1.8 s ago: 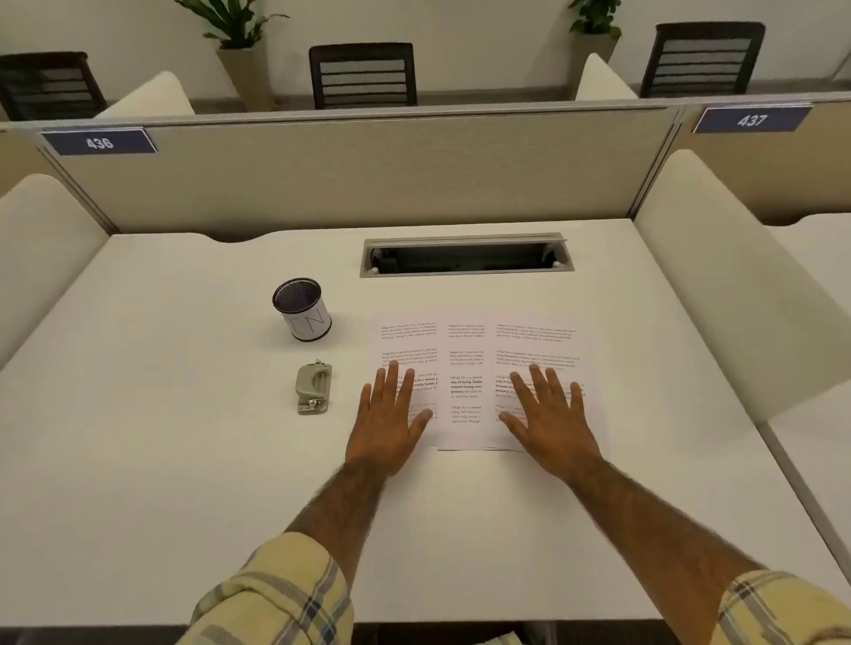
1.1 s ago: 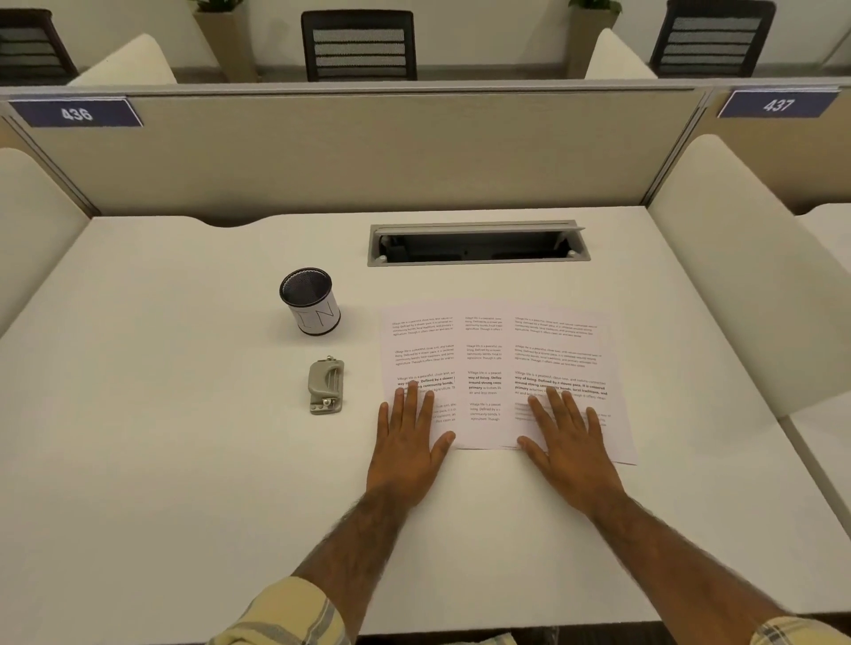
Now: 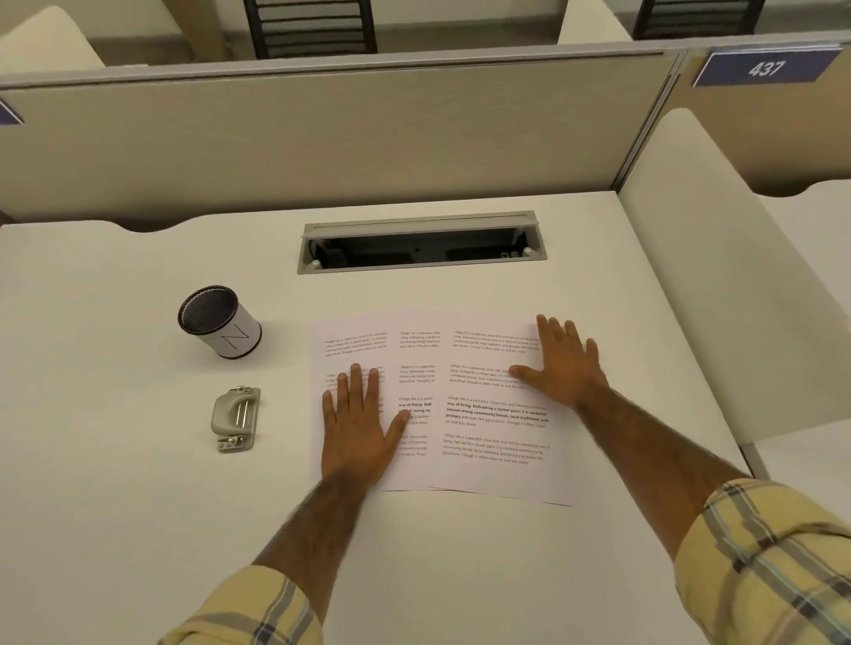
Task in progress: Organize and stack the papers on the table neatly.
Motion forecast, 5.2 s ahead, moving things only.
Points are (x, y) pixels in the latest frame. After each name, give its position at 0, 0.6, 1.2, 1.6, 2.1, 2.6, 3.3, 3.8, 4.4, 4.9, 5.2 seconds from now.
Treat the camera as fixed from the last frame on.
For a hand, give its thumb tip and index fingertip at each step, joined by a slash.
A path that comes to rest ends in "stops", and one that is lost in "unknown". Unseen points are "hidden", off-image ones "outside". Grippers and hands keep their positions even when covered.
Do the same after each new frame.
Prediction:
stack of printed papers: (439, 402) (439, 409) (421, 408) (421, 409) (422, 412) (428, 421) (446, 428) (415, 426) (407, 383) (410, 298) (409, 330)
left hand: (401, 409)/(369, 369) (402, 410)/(369, 369) (363, 403)/(332, 364) (364, 407)/(333, 365) (365, 406)/(332, 364) (365, 404)/(337, 368) (364, 370)/(320, 320) (347, 359)/(341, 352) (352, 343)/(359, 334) (357, 299)/(358, 277) (367, 315)/(364, 301)
right hand: (512, 367)/(543, 318) (537, 362)/(557, 320) (476, 335)/(478, 338) (462, 363)/(480, 324) (456, 371)/(481, 323) (488, 361)/(503, 335) (522, 375)/(523, 370) (473, 373)/(470, 368) (456, 344)/(466, 328) (461, 291)/(458, 268) (456, 303)/(455, 283)

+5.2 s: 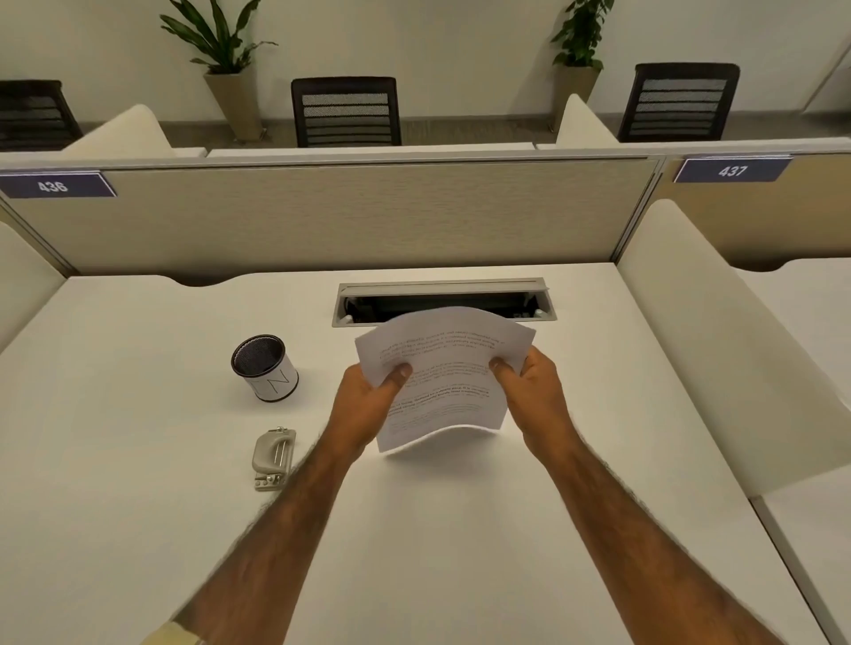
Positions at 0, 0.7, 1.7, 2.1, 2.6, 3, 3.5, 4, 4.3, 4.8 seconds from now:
stack of printed papers: (445, 375) (410, 320) (438, 368) (433, 365) (438, 397) (443, 389) (442, 405) (451, 381) (449, 377) (452, 404)
left hand: (414, 360)/(412, 348) (371, 321)/(369, 302) (363, 372)/(363, 361) (365, 386)/(363, 364) (373, 405)/(370, 392) (367, 400)/(369, 390) (370, 397)/(379, 387) (380, 322)/(350, 277) (403, 358)/(402, 343) (413, 396)/(414, 380)
right hand: (489, 353)/(488, 336) (505, 394)/(522, 381) (533, 360)/(532, 343) (522, 367)/(522, 352) (512, 393)/(514, 381) (519, 385)/(514, 378) (520, 390)/(522, 375) (504, 357)/(489, 361) (508, 367)/(499, 348) (496, 401)/(495, 373)

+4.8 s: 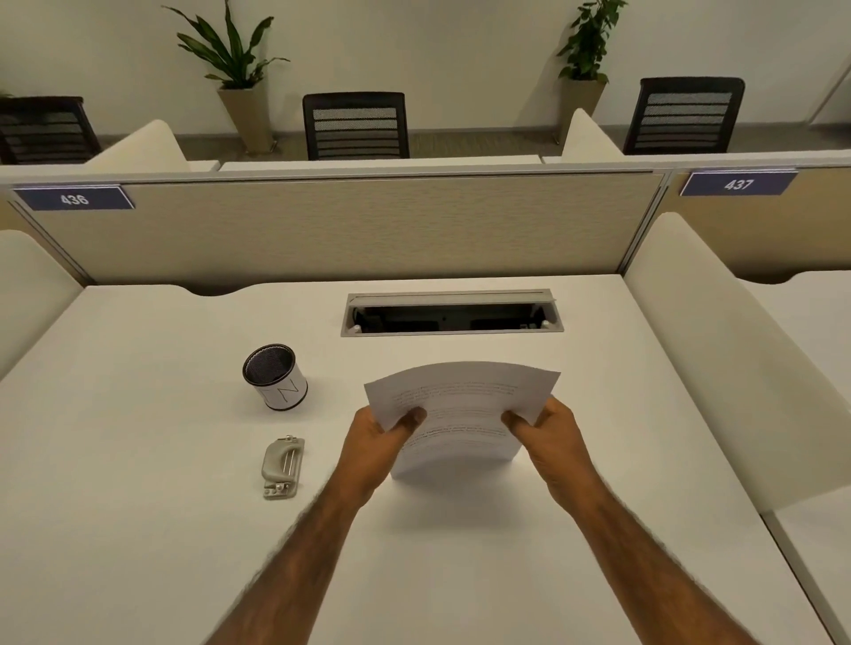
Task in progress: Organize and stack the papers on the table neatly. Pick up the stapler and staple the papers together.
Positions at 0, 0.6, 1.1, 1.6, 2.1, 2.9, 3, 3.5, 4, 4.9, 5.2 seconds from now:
stack of printed papers: (460, 415) (463, 417) (458, 420) (457, 439) (458, 462) (481, 462) (484, 466) (484, 469) (463, 479) (440, 467) (440, 468)
metal hole punch: (282, 467) (282, 467) (282, 467) (282, 467) (258, 469) (358, 470) (370, 475) (378, 473) stops
left hand: (422, 406)/(423, 390) (427, 413)/(425, 397) (422, 416)/(417, 397) (367, 397)/(385, 408) (274, 450)/(267, 454) (358, 453)/(361, 453) (364, 456)/(366, 457) (360, 452)/(360, 452) (363, 458)/(362, 459) stops
right hand: (504, 412)/(503, 384) (511, 415)/(505, 391) (507, 416)/(503, 395) (512, 422)/(504, 421) (511, 460)/(505, 454) (535, 459)/(527, 452) (536, 460)/(528, 455) (532, 460)/(526, 458) (512, 474)/(506, 474) (491, 458)/(489, 465) (491, 458)/(488, 464)

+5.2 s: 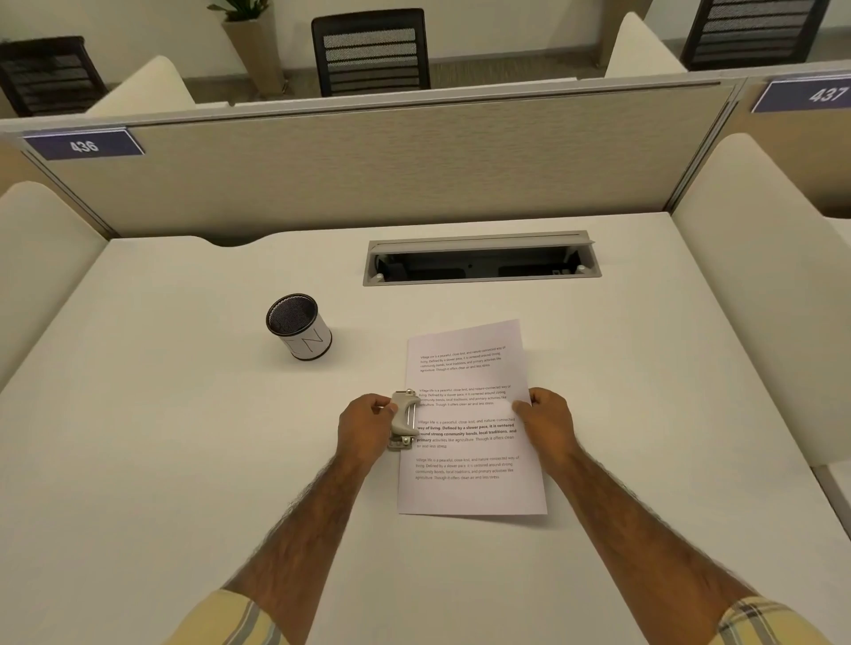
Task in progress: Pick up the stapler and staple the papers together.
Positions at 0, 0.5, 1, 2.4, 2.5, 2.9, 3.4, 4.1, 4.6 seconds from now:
left hand: (391, 405)/(391, 409) (387, 388)/(385, 395) (391, 371)/(369, 361) (399, 361)/(371, 350) (399, 362)/(372, 350) (395, 367)/(370, 353) (394, 371)/(373, 353) (398, 372)/(383, 371) (395, 404)/(396, 408)

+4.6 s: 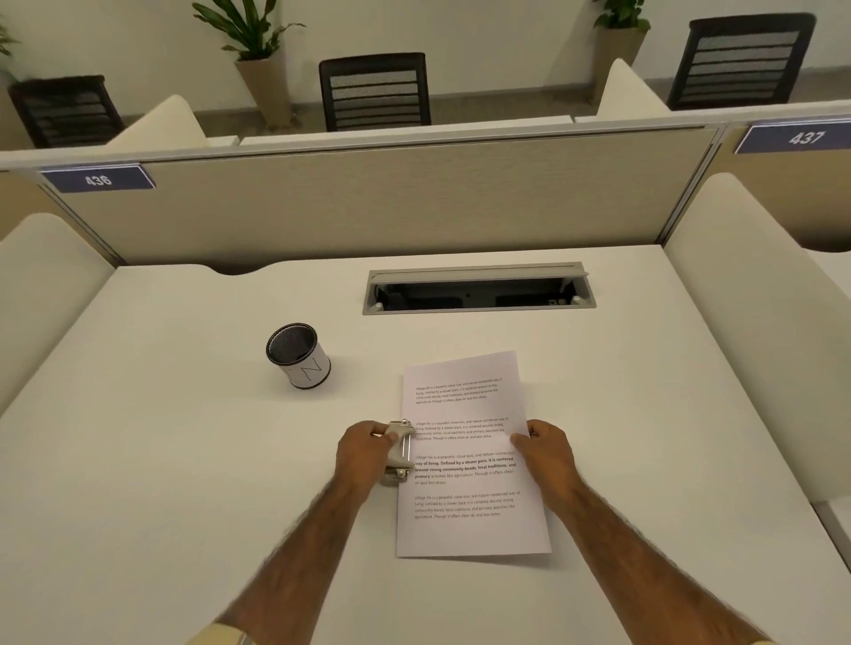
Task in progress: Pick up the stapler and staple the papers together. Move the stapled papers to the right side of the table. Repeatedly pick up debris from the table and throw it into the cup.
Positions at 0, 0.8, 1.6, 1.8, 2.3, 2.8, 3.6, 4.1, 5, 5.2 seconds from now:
stack of printed papers: (468, 453) (500, 445) (539, 445) (566, 436) (582, 400) (584, 385) (583, 383) (580, 377) stops
metal hole punch: (396, 452) (271, 443) stops
left hand: (391, 435)/(393, 439) (260, 428)/(265, 429) (464, 430)/(465, 426) (490, 428)/(495, 426) (523, 391)/(522, 394) (526, 374)/(526, 376) (531, 371)/(515, 362) (383, 456)/(364, 424) (364, 490)/(347, 447) (364, 489)/(348, 447)
right hand: (517, 440)/(512, 443) (548, 442)/(542, 439) (595, 445)/(589, 441) (622, 436)/(614, 430) (646, 381)/(640, 379) (647, 370)/(637, 368) (652, 369)/(647, 363) (589, 417)/(581, 404) (401, 499)/(401, 461) (426, 465)/(412, 456)

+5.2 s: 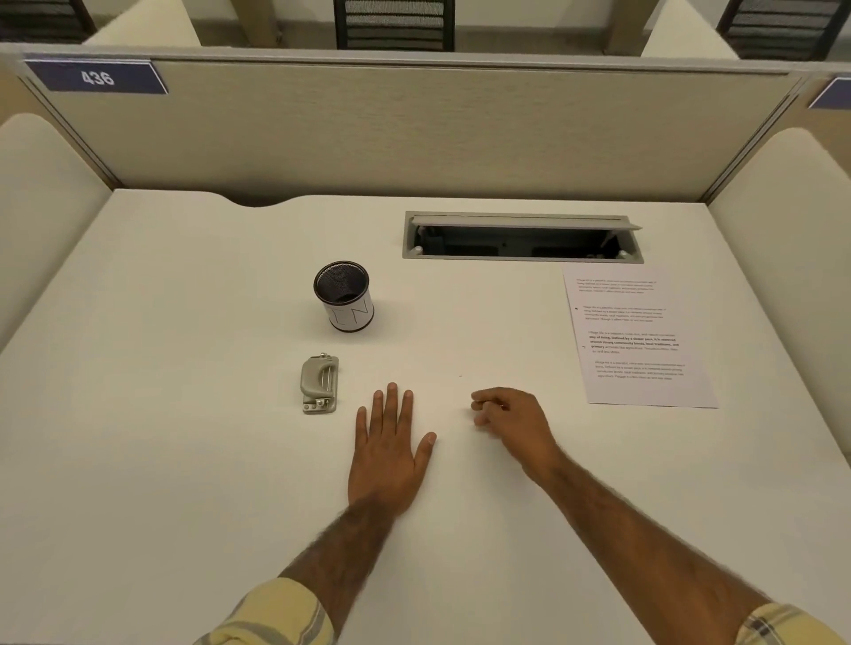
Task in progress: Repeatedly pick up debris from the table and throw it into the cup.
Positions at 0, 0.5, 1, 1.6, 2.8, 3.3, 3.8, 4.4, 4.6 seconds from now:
tiny paper scrap: (475, 407) (442, 362) (347, 268) hidden hidden hidden hidden hidden hidden
right hand: (489, 411)/(474, 402) (443, 364)/(431, 361) (362, 267)/(353, 277) (417, 301)/(407, 298) (481, 387)/(472, 368) (484, 374)/(476, 379) (481, 376)/(470, 383) (479, 370)/(469, 374) (478, 369)/(471, 377)

